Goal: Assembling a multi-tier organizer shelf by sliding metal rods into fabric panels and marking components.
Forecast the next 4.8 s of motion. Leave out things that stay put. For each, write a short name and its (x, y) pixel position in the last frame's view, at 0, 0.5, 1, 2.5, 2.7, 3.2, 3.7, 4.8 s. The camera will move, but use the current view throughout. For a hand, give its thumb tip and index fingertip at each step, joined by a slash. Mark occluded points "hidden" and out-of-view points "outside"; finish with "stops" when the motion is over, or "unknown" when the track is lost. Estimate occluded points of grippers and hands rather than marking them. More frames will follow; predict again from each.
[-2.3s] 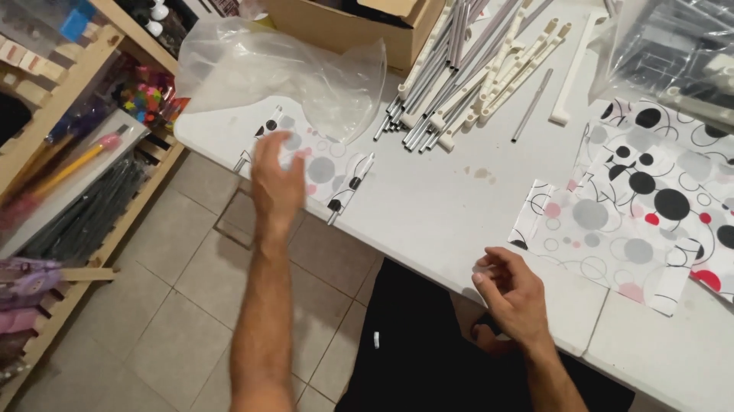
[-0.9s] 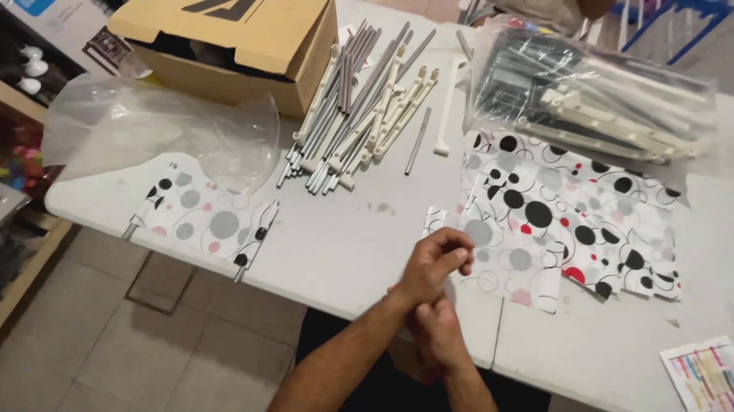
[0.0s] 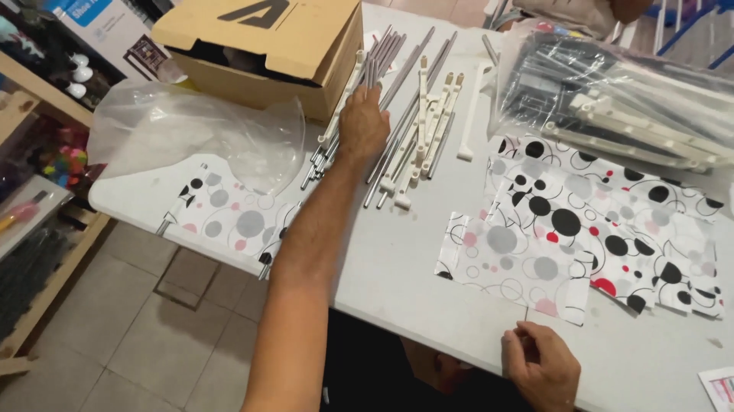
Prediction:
circle-patterned fabric panel: (516, 263) (516, 263) (516, 263) (446, 315) (443, 318) (444, 316) (444, 316) (435, 313)
short metal rod: hidden hidden (445, 186) (526, 251) (531, 277) (515, 275) (521, 273) (528, 289)
short metal rod: hidden hidden (447, 190) (531, 252) (541, 272) (519, 267) (526, 266) (608, 305)
left hand: (388, 113)/(378, 85) (366, 103)/(364, 90) (425, 209)/(442, 181) (472, 251)/(486, 253) (467, 252)/(479, 263) (467, 256)/(479, 261) (485, 263)/(488, 264) (480, 261)/(475, 271)
right hand: (511, 333)/(520, 326) (518, 334)/(519, 334) (512, 333)/(517, 335) (518, 260)/(520, 257) (536, 285)/(534, 282) (534, 277)/(531, 276) (538, 284)/(532, 272) (585, 303)/(586, 303)

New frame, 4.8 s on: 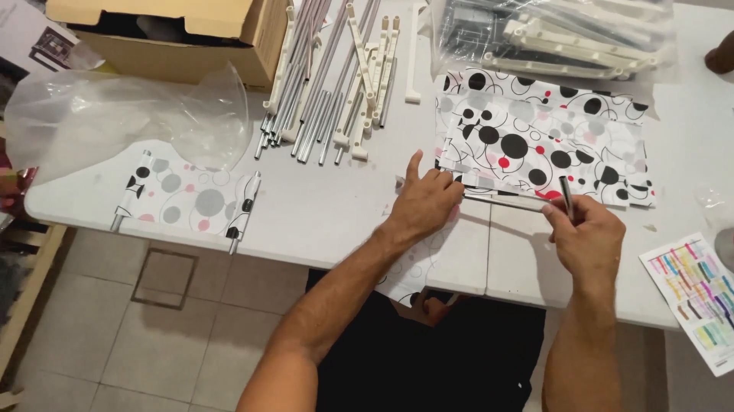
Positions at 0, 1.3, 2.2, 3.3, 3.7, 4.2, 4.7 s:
circle-patterned fabric panel: (417, 250) (425, 199) (424, 209) (429, 208) (436, 206) (367, 186) (215, 190)
short metal rod: (495, 200) (448, 146) (448, 146) (448, 146) (448, 146) (401, 176) (268, 199)
short metal rod: (568, 204) (478, 281) (465, 294) (460, 279) (434, 261) (331, 224) (139, 179)
left hand: (451, 191)/(447, 201) (432, 262)/(432, 247) (436, 276)/(434, 257) (446, 270)/(439, 265) (460, 264)/(454, 261) (317, 208)/(325, 214) (130, 185)/(147, 162)
right hand: (548, 207)/(549, 207) (481, 282)/(478, 273) (472, 299)/(471, 294) (460, 285)/(460, 255) (461, 253)/(467, 247) (473, 260)/(483, 254) (465, 261)/(476, 254)

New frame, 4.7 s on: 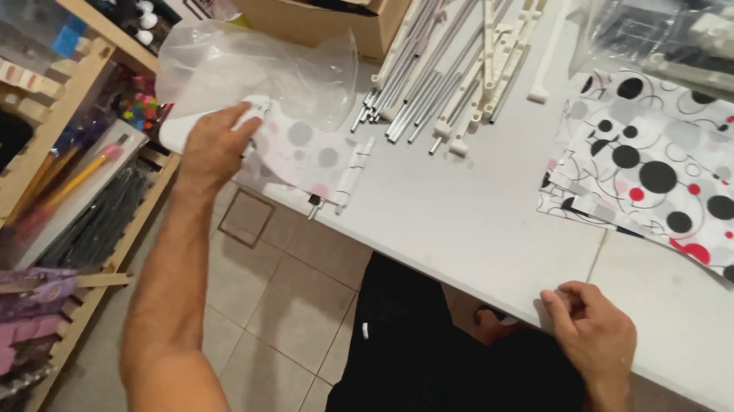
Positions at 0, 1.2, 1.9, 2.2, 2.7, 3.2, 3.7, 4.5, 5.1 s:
circle-patterned fabric panel: (656, 189) (656, 189) (656, 189) (673, 195) (678, 190) (586, 265) (507, 252) (495, 250) (495, 249)
short metal rod: (248, 132) (247, 149) stops
short metal rod: hidden (410, 100) (718, 319) (711, 312) (721, 313) (705, 292) (625, 216) (617, 236) (619, 232)
short metal rod: hidden (416, 105) (723, 329) (714, 322) (717, 322) (711, 303) (639, 223) (644, 244) (647, 238)
left hand: (240, 137)/(258, 118) (385, 128)/(385, 121) (632, 232)/(640, 226) (674, 244)/(694, 222) (674, 227)/(669, 227) (591, 221)/(628, 192) (529, 189)/(542, 175) (511, 187)/(537, 168) (515, 187)/(543, 168)
right hand: (549, 295)/(565, 291) (551, 291)/(560, 294) (709, 312)/(678, 313) (696, 307)/(667, 305) (700, 308)/(668, 306) (703, 300)/(654, 296) (624, 233)/(601, 221) (640, 248)/(633, 242) (644, 243)/(637, 231)

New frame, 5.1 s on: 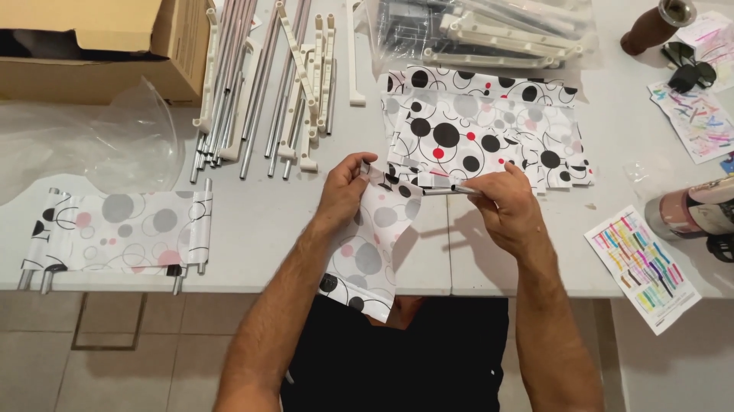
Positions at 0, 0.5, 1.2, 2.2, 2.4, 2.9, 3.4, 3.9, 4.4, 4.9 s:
circle-patterned fabric panel: (373, 243) (371, 243) (371, 244) (371, 244) (371, 244) (371, 245) (379, 237) (382, 248) (391, 250) (430, 248)
short metal rod: (452, 192) (450, 195) (448, 194) (447, 193) (446, 194) (440, 186) (416, 180) (412, 194) (407, 192) (417, 196)
short metal rod: (470, 190) (470, 192) (467, 192) (464, 191) (464, 191) (463, 189) (467, 194) (473, 205) (462, 175) (460, 172)
left hand: (365, 184)/(380, 160) (365, 183)/(379, 160) (365, 184)/(380, 161) (365, 183)/(380, 161) (366, 184)/(380, 161) (364, 183)/(379, 161) (360, 179)/(368, 153) (377, 188)/(380, 169) (389, 194)/(394, 181) (423, 204)/(424, 198)
right hand: (471, 194)/(463, 187) (470, 194)/(464, 188) (470, 192)/(465, 186) (471, 191)/(465, 185) (471, 189)/(466, 184) (475, 189)/(465, 183) (467, 201)/(460, 192) (466, 212)/(466, 205) (442, 172)/(445, 180) (439, 163)/(430, 170)

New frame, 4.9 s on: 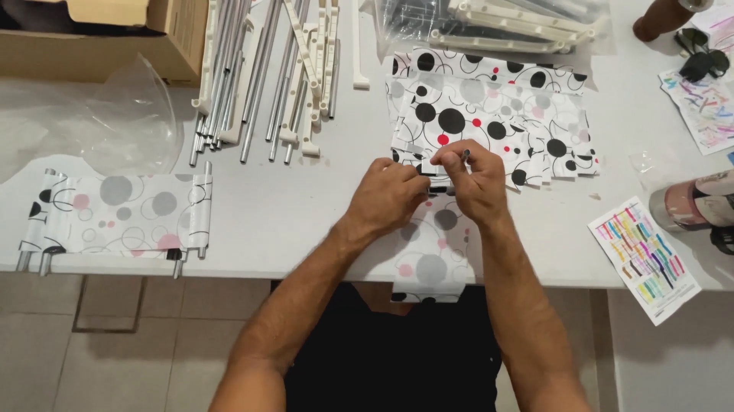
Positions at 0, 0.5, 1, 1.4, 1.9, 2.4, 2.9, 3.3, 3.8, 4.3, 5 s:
circle-patterned fabric panel: (434, 238) (399, 187) (385, 182) (391, 196) (387, 206) (386, 205) (391, 203) (402, 197) (382, 194) (149, 216) (138, 218)
short metal rod: (427, 183) (392, 122) (409, 137) (409, 137) (409, 137) (409, 137) (409, 137) (409, 137) (380, 166) (222, 221) hidden
short metal rod: (467, 160) (496, 197) (463, 249) (460, 252) (448, 283) (446, 283) (438, 264) (401, 258) (332, 226) (38, 189) (62, 219)
left hand: (427, 194)/(428, 188) (412, 175)/(412, 157) (420, 244)/(413, 238) (429, 274)/(421, 255) (417, 276)/(408, 265) (416, 281)/(408, 268) (405, 267)/(399, 260) (425, 261)/(421, 254) (348, 239)/(355, 239) (31, 210)/(46, 208) (278, 135)/(282, 140)
right hand: (445, 151)/(435, 158) (500, 201)/(485, 188) (460, 249)/(456, 232) (456, 255)/(450, 238) (445, 289)/(441, 275) (446, 290)/(438, 281) (447, 270)/(451, 247) (439, 254)/(430, 225) (452, 240)/(446, 223) (440, 245)/(436, 229) (424, 248)/(430, 236)

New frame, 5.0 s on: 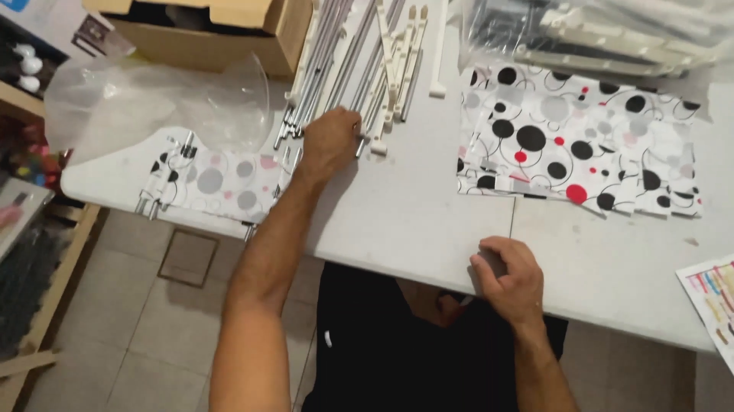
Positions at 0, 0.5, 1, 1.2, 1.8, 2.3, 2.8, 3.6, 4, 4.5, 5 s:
circle-patterned fabric panel: (548, 154) (548, 154) (548, 154) (548, 154) (548, 154) (548, 154) (554, 153) (580, 127) (458, 199) (439, 209) (436, 207)
pair of short metal rods: hidden (339, 102) (369, 134) (357, 128) (367, 142) (470, 257) (621, 266) (606, 266) (592, 241) (531, 218) (532, 182)
left hand: (353, 130)/(355, 134) (337, 134)/(330, 115) (369, 153)/(361, 141) (337, 151)/(334, 155) (358, 162)/(345, 169) (452, 277)/(448, 286) (573, 208)/(582, 198) (587, 89)/(591, 91) (472, 130)/(480, 128) (438, 138)/(449, 146) (437, 133)/(445, 149)
right hand: (473, 256)/(482, 246) (473, 261)/(478, 253) (471, 263)/(476, 257) (471, 263)/(476, 258) (466, 263)/(472, 259) (468, 279)/(465, 220) (617, 255)/(603, 244) (599, 253)/(589, 243) (583, 248)/(570, 237) (527, 229)/(524, 226) (531, 191)/(532, 189)

